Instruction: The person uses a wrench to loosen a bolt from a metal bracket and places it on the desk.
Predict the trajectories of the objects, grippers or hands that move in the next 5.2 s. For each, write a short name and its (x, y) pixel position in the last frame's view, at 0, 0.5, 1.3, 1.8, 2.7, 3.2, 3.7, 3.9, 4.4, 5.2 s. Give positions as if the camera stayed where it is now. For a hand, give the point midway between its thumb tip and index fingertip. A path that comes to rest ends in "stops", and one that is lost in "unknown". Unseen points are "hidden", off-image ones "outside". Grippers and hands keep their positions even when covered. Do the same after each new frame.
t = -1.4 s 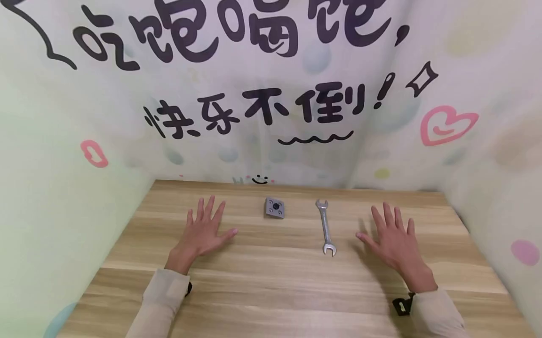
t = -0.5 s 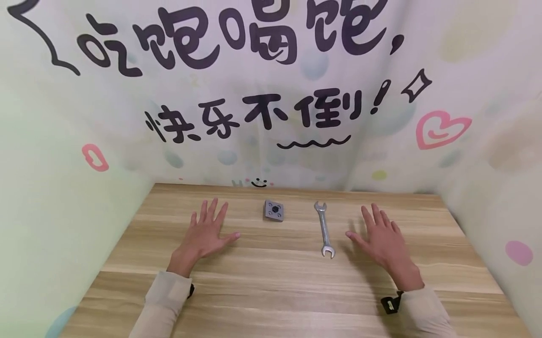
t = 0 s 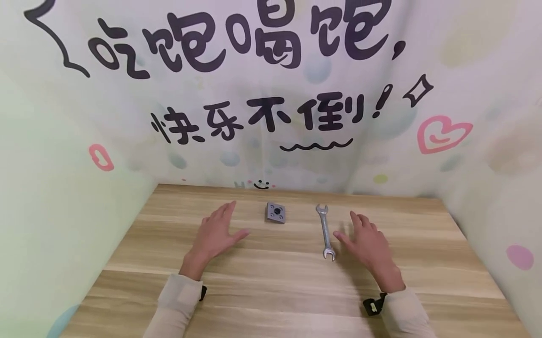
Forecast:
square gray metal bracket: (275, 213) (275, 213) (275, 213) (276, 215) (276, 215) (277, 215) (278, 216) (278, 217) (275, 208) (270, 203)
silver open-end wrench: (325, 232) (325, 232) (325, 232) (324, 231) (324, 231) (323, 233) (324, 232) (324, 232) (324, 225) (312, 217)
black hex bolt: (277, 211) (277, 211) (277, 211) (277, 212) (277, 212) (277, 212) (279, 213) (279, 214) (276, 206) (272, 200)
left hand: (241, 215) (257, 210) (274, 212) (275, 212) (272, 215) (273, 215) (275, 214) (275, 214) (273, 208) (270, 201)
right hand: (343, 221) (327, 221) (320, 229) (323, 233) (324, 236) (322, 240) (324, 239) (324, 240) (324, 229) (307, 214)

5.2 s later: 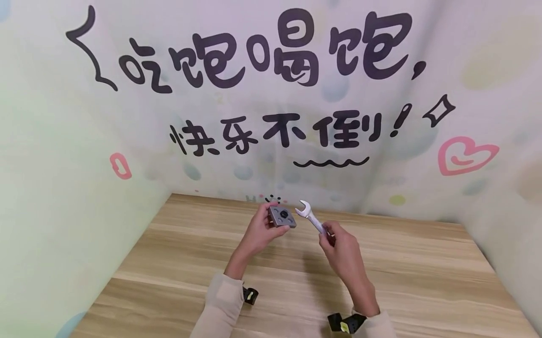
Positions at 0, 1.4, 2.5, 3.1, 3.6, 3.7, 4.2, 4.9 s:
silver open-end wrench: (325, 234) (313, 238) (310, 242) (312, 240) (315, 237) (315, 237) (313, 236) (308, 242)
right hand: (320, 230) (301, 232) (298, 234) (302, 235) (304, 233) (305, 232) (303, 230) (296, 233)

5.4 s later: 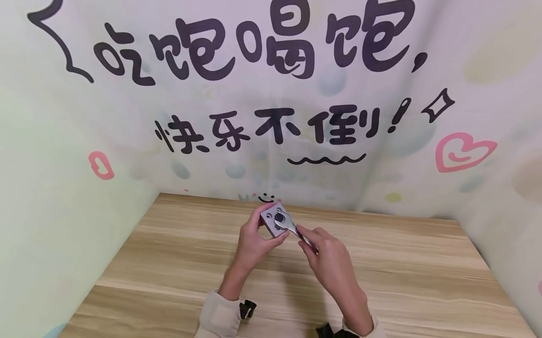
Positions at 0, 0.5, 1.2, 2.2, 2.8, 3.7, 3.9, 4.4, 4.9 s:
silver open-end wrench: (308, 243) (311, 238) (315, 234) (302, 244) (308, 239) (316, 229) (317, 227) (338, 238) (346, 252)
right hand: (297, 235) (301, 233) (305, 232) (293, 237) (297, 236) (305, 232) (317, 227) (343, 232) (348, 250)

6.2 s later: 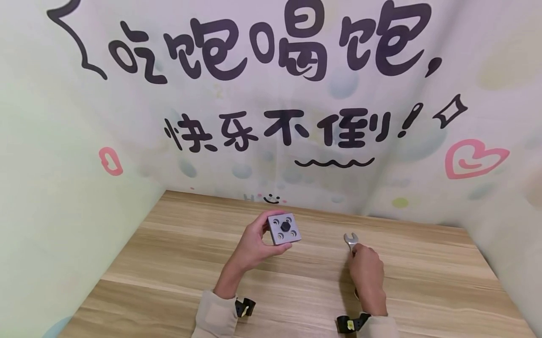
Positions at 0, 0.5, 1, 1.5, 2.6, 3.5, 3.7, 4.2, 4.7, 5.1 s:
square gray metal bracket: (284, 229) (285, 229) (288, 230) (294, 234) (298, 234) stops
black hex bolt: (285, 226) (286, 227) (290, 228) (298, 232) (301, 233) stops
left hand: (286, 229) (287, 229) (291, 231) (299, 235) stops
right hand: (351, 256) (348, 237) (312, 226) (298, 232) stops

